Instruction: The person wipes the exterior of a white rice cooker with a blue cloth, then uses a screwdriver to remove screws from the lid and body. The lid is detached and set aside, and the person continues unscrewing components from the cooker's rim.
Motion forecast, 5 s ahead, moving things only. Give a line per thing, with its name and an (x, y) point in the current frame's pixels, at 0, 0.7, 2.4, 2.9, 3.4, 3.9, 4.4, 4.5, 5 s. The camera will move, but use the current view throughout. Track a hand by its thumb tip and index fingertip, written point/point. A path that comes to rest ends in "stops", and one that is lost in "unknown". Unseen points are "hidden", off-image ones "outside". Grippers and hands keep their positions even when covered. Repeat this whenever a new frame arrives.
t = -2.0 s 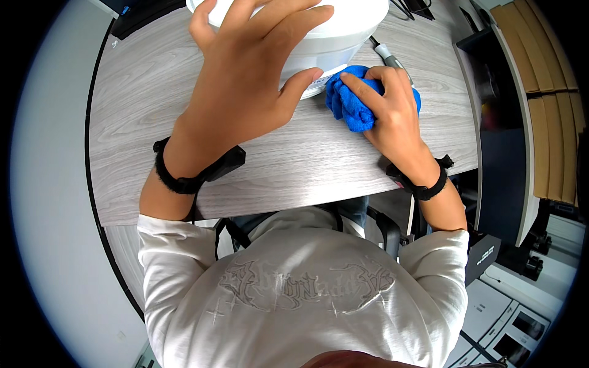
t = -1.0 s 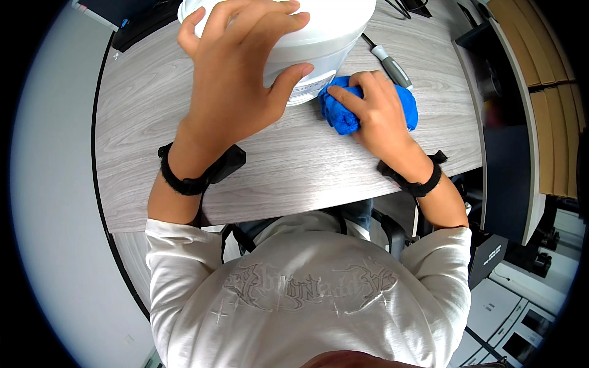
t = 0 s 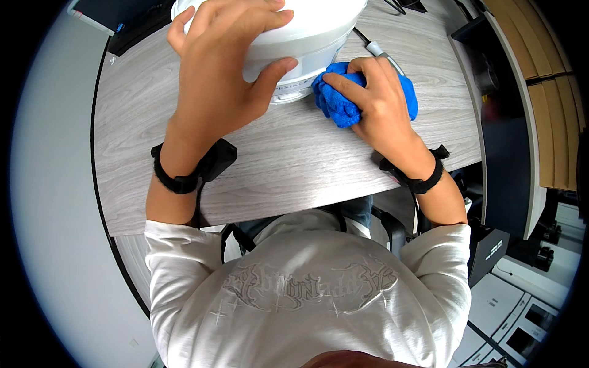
blue cloth: (354, 94) (350, 90) (346, 99) (342, 91) (347, 86) (347, 89) (321, 107) (330, 98) (322, 101)
left hand: (279, 57)/(295, 19) (274, 55)/(287, 18) (267, 54)/(290, 16) (258, 55)/(287, 11) (259, 55)/(283, 12) (273, 62)/(287, 15) (299, 64)/(309, 12) (286, 63)/(303, 6) (261, 54)/(292, 15)
right hand: (346, 99)/(328, 79) (353, 96)/(332, 74) (354, 109)/(331, 77) (348, 104)/(325, 72) (356, 99)/(331, 68) (360, 101)/(330, 68) (336, 113)/(299, 87) (350, 108)/(315, 77) (333, 113)/(299, 83)

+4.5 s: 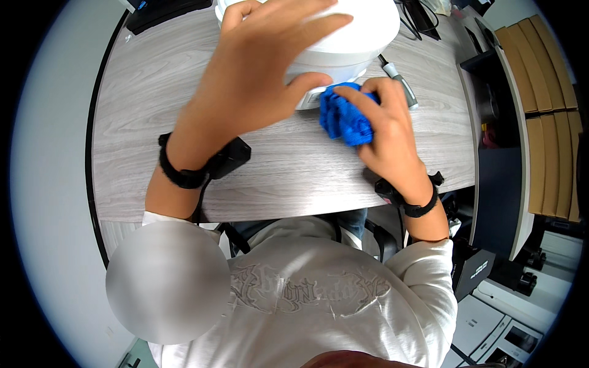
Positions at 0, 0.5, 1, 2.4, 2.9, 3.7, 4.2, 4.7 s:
blue cloth: (351, 113) (342, 114) (346, 118) (379, 85) (367, 92) (357, 93) (381, 79) (351, 102)
left hand: (319, 74)/(349, 25) (297, 60)/(335, 30) (294, 63)/outside (288, 62)/outside (307, 62)/(324, 2) (319, 69)/(344, 26) (260, 67)/(305, 4) (299, 72)/(336, 6)
right hand: (366, 125)/(341, 91) (349, 127)/(325, 95) (353, 129)/(329, 98) (365, 86)/(397, 57) (357, 98)/(382, 68) (345, 105)/(363, 74) (365, 82)/(387, 53) (346, 114)/(355, 81)

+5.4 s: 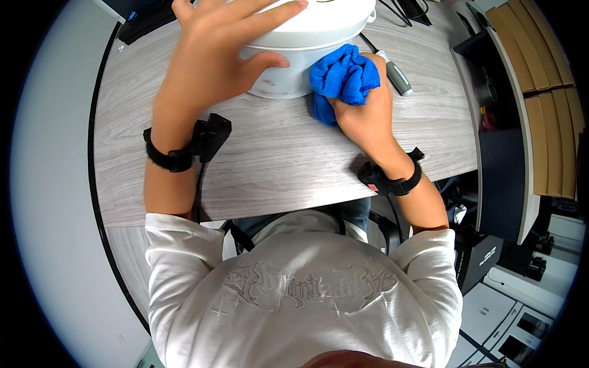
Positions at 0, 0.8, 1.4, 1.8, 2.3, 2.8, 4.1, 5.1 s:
blue cloth: (342, 80) (355, 68) (391, 54) (335, 90) (325, 104) (333, 105) (315, 112) (323, 109)
left hand: (264, 64)/(294, 10) (269, 64)/(288, 0) (276, 74)/(301, 6) (282, 72)/(314, 3) (283, 61)/(306, 1) (292, 52)/outside (292, 56)/(312, 4) (304, 49)/(323, 6)
right hand: (333, 90)/(345, 63) (342, 71)/(361, 50) (370, 57)/(397, 30) (336, 93)/(344, 68) (323, 108)/(308, 95) (332, 110)/(319, 78) (324, 119)/(296, 82) (339, 122)/(322, 76)

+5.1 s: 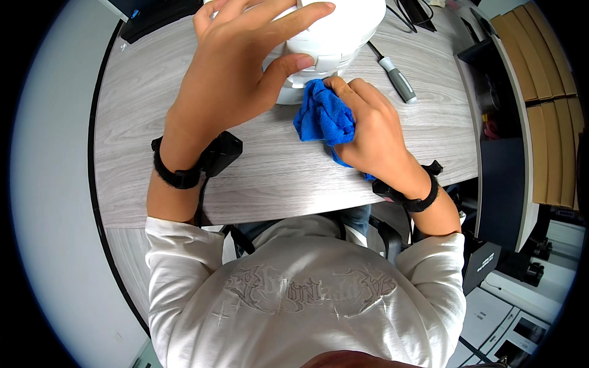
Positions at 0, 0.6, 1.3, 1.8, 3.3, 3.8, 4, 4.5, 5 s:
white rice cooker: (298, 36) (297, 37) (296, 29) (297, 25) stops
blue cloth: (327, 117) (321, 115) (336, 93) (360, 82) (381, 70) (377, 74) (367, 85) (379, 75) (369, 87)
left hand: (311, 57)/(332, 14) (312, 57)/(329, 13) (281, 62)/(332, 14) (297, 72)/(326, 15) (305, 77)/(328, 20) (298, 76)/(326, 17) (298, 74)/(330, 17) (295, 72)/(326, 15) (292, 71)/(326, 16)
right hand: (343, 130)/(327, 84) (339, 127)/(320, 86) (327, 101)/(332, 49) (365, 91)/(359, 45) (392, 87)/(379, 35) (377, 81)/(364, 39) (364, 91)/(350, 47) (379, 82)/(375, 41) (367, 95)/(362, 60)

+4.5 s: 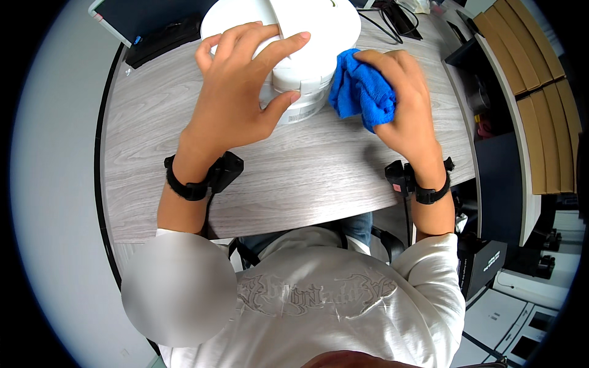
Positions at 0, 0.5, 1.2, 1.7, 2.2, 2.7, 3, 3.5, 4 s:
white rice cooker: (283, 50) (285, 50) (284, 53) (284, 54) (281, 51) (282, 45) (284, 42) (302, 41) (312, 43)
blue cloth: (362, 89) (356, 101) (348, 113) (350, 113) (341, 116) (343, 128) (412, 91) (425, 91) (424, 91)
left hand: (286, 93)/(308, 40) (284, 92)/(308, 42) (282, 92)/(307, 41) (282, 93)/(307, 42) (279, 88)/(303, 39) (282, 95)/(300, 39) (276, 95)/(290, 37) (309, 91)/(315, 33) (327, 91)/(331, 31)
right hand: (363, 96)/(355, 58) (354, 109)/(346, 77) (338, 121)/(334, 90) (342, 117)/(331, 89) (331, 124)/(326, 94) (354, 131)/(339, 105) (425, 97)/(420, 76) (411, 85)/(414, 61) (382, 106)/(391, 89)

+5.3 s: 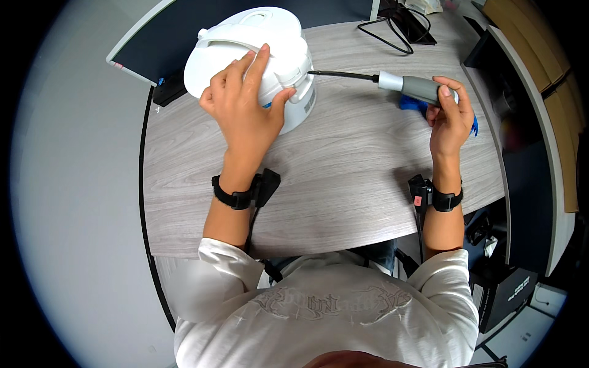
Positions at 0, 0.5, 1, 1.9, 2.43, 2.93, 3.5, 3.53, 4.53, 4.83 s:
right hand: (442, 84)/(433, 78) (439, 89)/(431, 80) (444, 98)/(427, 86) (428, 106)/(436, 79) (431, 99)/(435, 78) (431, 101)/(435, 78) (435, 111)/(435, 79) (435, 108)/(434, 79) (429, 100)/(427, 83) (433, 101)/(433, 77)

